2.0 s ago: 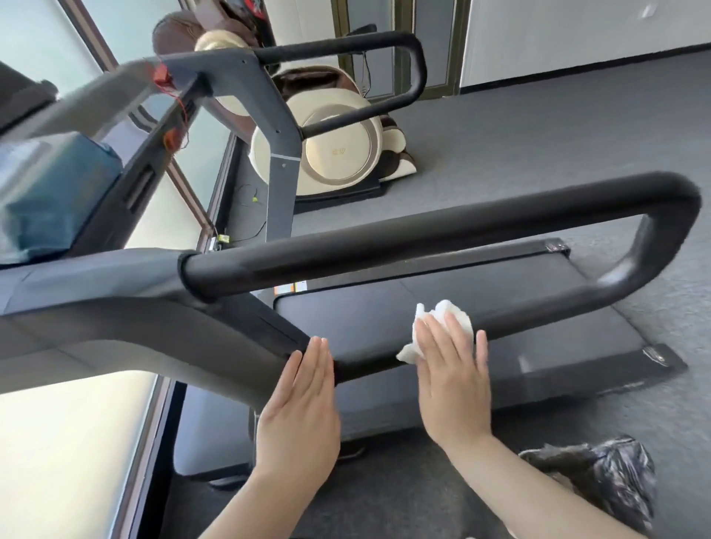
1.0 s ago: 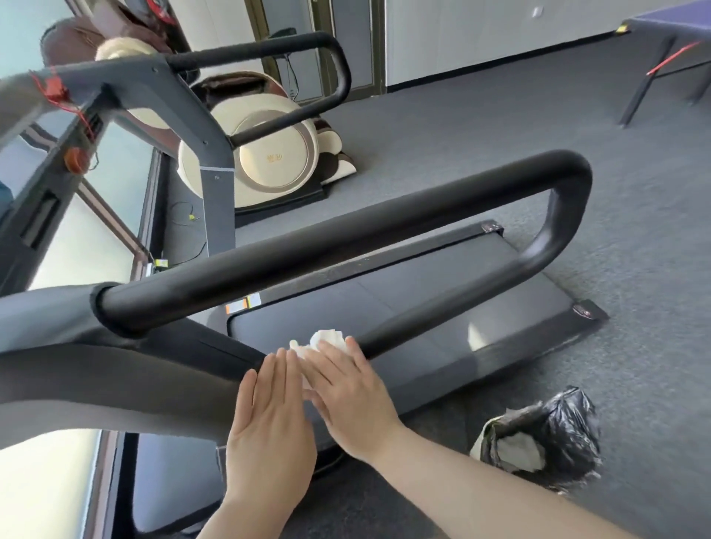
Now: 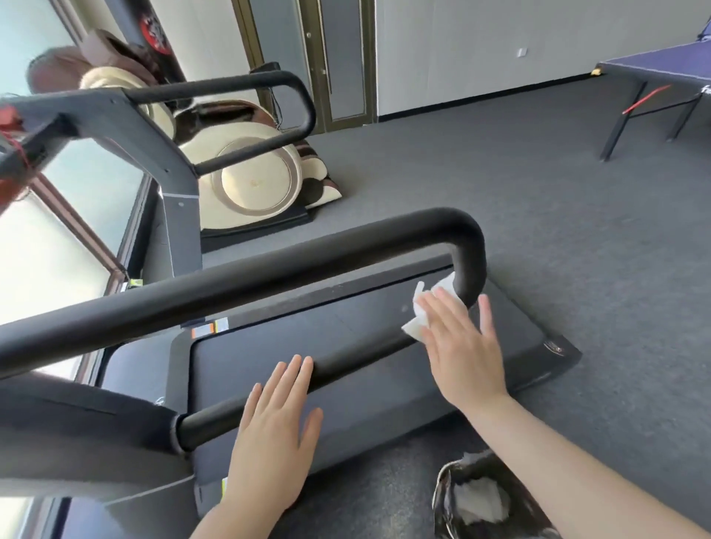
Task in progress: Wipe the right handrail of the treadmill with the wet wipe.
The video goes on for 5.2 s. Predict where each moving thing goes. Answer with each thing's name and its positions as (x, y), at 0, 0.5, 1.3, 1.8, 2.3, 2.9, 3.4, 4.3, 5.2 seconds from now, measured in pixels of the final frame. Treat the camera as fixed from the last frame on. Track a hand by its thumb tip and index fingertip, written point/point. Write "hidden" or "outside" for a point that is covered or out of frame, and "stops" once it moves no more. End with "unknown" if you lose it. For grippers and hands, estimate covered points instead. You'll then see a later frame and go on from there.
white wet wipe: (433, 302) (331, 347) (364, 334) (212, 424) (344, 400) (323, 350) (351, 337) (472, 226) (413, 206)
left hand: (319, 400)/(307, 348) (230, 464)/(213, 403) (197, 483)/(202, 427) (183, 458)/(221, 389) (179, 480)/(209, 408) (238, 425)/(232, 383) (331, 380)/(311, 340) (353, 371)/(344, 316) (401, 237)/(408, 214)
right hand: (429, 324)/(425, 295) (325, 369)/(323, 341) (350, 371)/(357, 339) (238, 424)/(206, 415) (334, 406)/(331, 385) (320, 376)/(326, 339) (352, 370)/(342, 334) (486, 244)/(465, 235) (452, 212)/(420, 200)

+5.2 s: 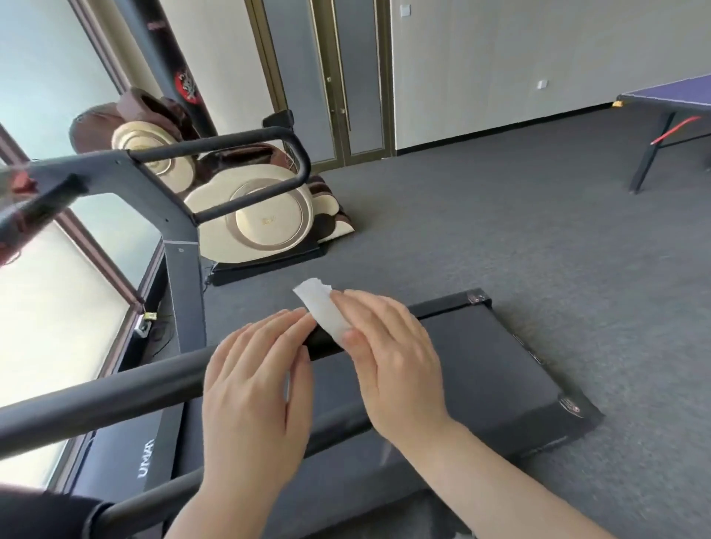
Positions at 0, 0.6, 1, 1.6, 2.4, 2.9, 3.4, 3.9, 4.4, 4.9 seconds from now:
white wet wipe: (322, 307) (314, 298) (232, 346) (88, 391) outside outside outside outside (197, 359) (379, 348)
left hand: (295, 350)/(312, 318) (225, 377)/(236, 329) (108, 421)/(136, 361) outside outside outside outside outside outside/(13, 400) (95, 389)/(128, 363)
right hand: (358, 319)/(338, 296) (339, 292)/(333, 330) (181, 334)/(192, 367) (31, 406)/(64, 392) outside outside outside outside (200, 340)/(210, 358) (420, 328)/(393, 340)

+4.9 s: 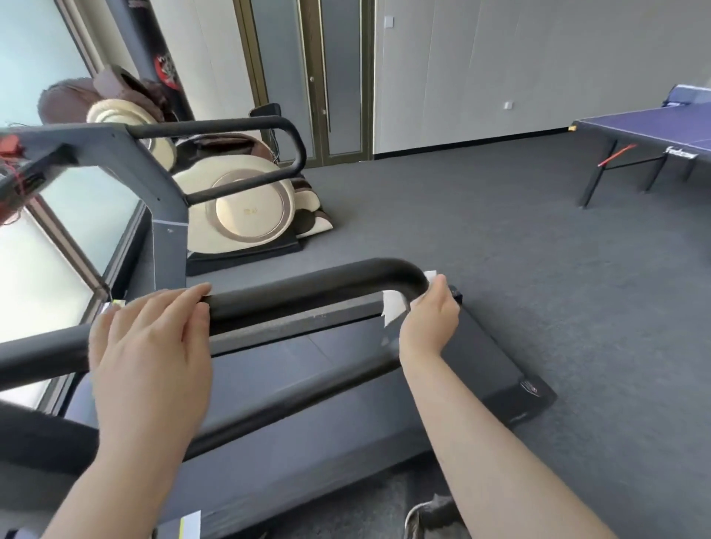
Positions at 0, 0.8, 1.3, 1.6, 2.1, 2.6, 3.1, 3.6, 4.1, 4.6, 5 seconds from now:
white wet wipe: (402, 300) (370, 352) (342, 366) (210, 418) (148, 442) (120, 461) (134, 447) (154, 454) (320, 369) (418, 354) (448, 352)
left hand: (190, 305)/(201, 295) (197, 301)/(208, 293) (195, 368)/(181, 308) (36, 376)/(41, 318) outside outside outside/(3, 324) (27, 479)/(5, 406) (243, 452)/(234, 401) (370, 399)/(351, 352) (382, 439)/(354, 396)
right hand: (436, 284)/(416, 291) (381, 357)/(368, 339) (350, 379)/(332, 355) (214, 445)/(205, 414) (151, 468)/(143, 444) (129, 444)/(124, 473) (131, 419)/(150, 449) (144, 462)/(153, 447) (318, 396)/(311, 372) (415, 345)/(408, 339) (460, 338)/(454, 356)

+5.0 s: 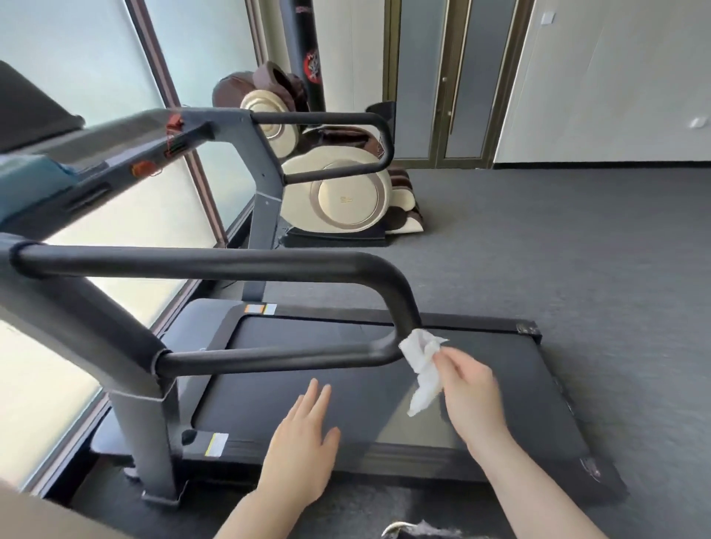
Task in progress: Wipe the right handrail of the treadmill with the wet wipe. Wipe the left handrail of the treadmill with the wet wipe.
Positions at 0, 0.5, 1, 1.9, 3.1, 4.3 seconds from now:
white wet wipe: (422, 365) (562, 493) outside outside (578, 159) (416, 131)
left hand: (333, 419)/(325, 373) (452, 533)/(444, 486) (700, 447)/(683, 429) outside (562, 161)/(555, 163) (415, 124)/(407, 124)
right hand: (440, 356)/(426, 371) (568, 455)/(592, 487) outside outside (575, 148)/(575, 156) (404, 119)/(410, 124)

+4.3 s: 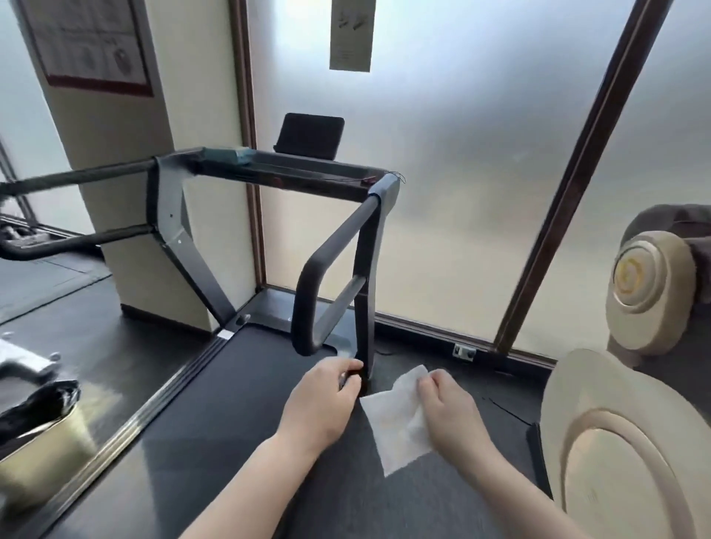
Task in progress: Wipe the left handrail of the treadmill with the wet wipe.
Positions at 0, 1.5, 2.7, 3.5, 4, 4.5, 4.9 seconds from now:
white wet wipe: (398, 420) (336, 228) (323, 243) (315, 265) (351, 223) (346, 225) (352, 218)
left hand: (356, 374)/(366, 360) (323, 240)/(325, 249) (306, 264)/(312, 265) (282, 250)/(307, 272) (313, 249)/(312, 253) (330, 233)/(326, 259) (326, 233)/(320, 235)
right hand: (425, 374)/(424, 400) (331, 242)/(316, 241) (321, 257)/(307, 254) (327, 285)/(307, 283) (342, 230)/(326, 233) stops

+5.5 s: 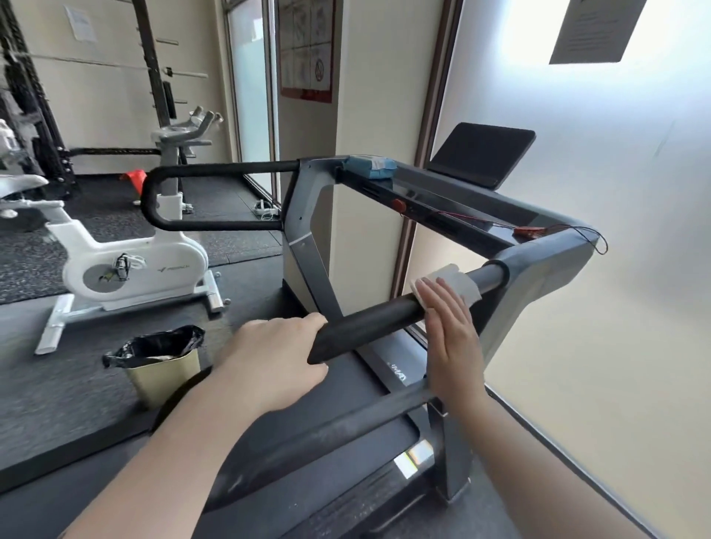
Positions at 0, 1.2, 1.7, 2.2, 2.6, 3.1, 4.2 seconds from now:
white wet wipe: (450, 287) (421, 295) (320, 333) (299, 333) (301, 333) (456, 284) (444, 284)
left hand: (328, 350)/(331, 325) (276, 380)/(268, 326) (271, 391)/(267, 356) (242, 420)/(265, 363) (236, 399)/(216, 323) (311, 373)/(287, 322) (374, 316)/(360, 308)
right hand: (436, 304)/(416, 281) (404, 304)/(383, 294) (289, 367)/(275, 333) (273, 378)/(255, 341) (274, 380)/(254, 344) (431, 299)/(413, 284) (440, 306)/(431, 285)

